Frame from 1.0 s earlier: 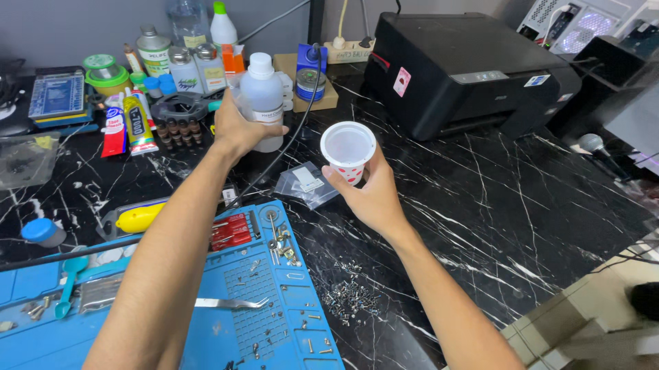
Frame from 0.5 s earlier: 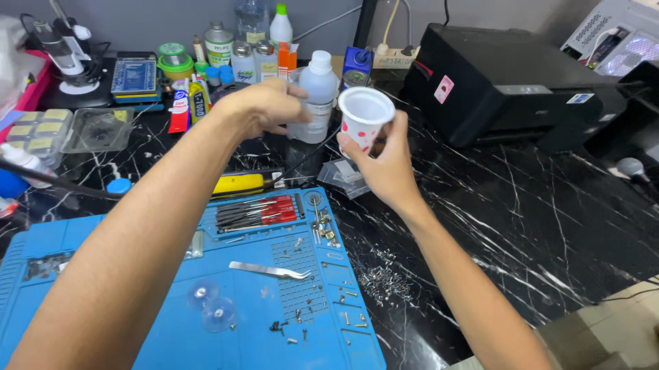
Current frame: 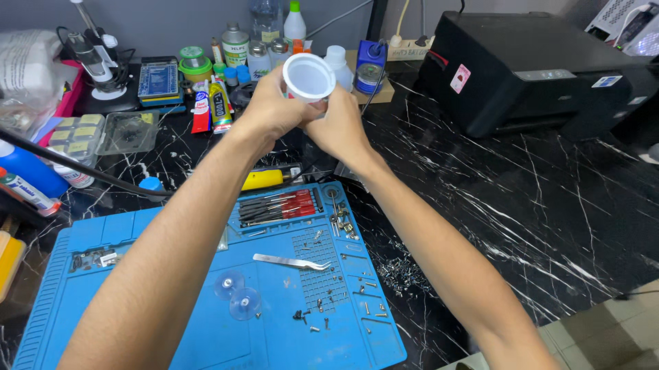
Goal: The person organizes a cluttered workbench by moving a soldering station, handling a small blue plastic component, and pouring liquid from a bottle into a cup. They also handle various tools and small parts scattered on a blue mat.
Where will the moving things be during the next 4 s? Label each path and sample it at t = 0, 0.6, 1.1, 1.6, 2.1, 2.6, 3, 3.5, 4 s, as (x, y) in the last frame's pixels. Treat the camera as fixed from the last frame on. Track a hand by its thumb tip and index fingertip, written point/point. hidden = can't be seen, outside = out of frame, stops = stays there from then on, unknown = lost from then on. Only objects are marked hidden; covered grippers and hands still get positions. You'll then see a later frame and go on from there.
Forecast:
white plastic cup with red dots: (308, 82) (275, 113) (284, 116) (298, 117) (322, 111) (323, 103) (322, 103) (326, 109) (291, 116)
translucent plastic bottle with white cap: (339, 74) (339, 74) (321, 92) (325, 92) (343, 87) (348, 83) (348, 82) (346, 77) (325, 84)
left hand: (324, 114)/(313, 72) (301, 136)/(269, 121) (304, 137)/(280, 121) (316, 144)/(294, 128) (326, 131)/(308, 118) (327, 129)/(320, 117) (336, 122)/(309, 109) (341, 129)/(312, 116) (315, 125)/(285, 135)
right hand: (299, 123)/(298, 87) (316, 78)/(340, 18) (309, 82)/(315, 47) (321, 109)/(335, 59) (344, 105)/(356, 50) (346, 104)/(360, 55) (345, 104)/(357, 56) (342, 111)/(357, 52) (338, 111)/(348, 65)

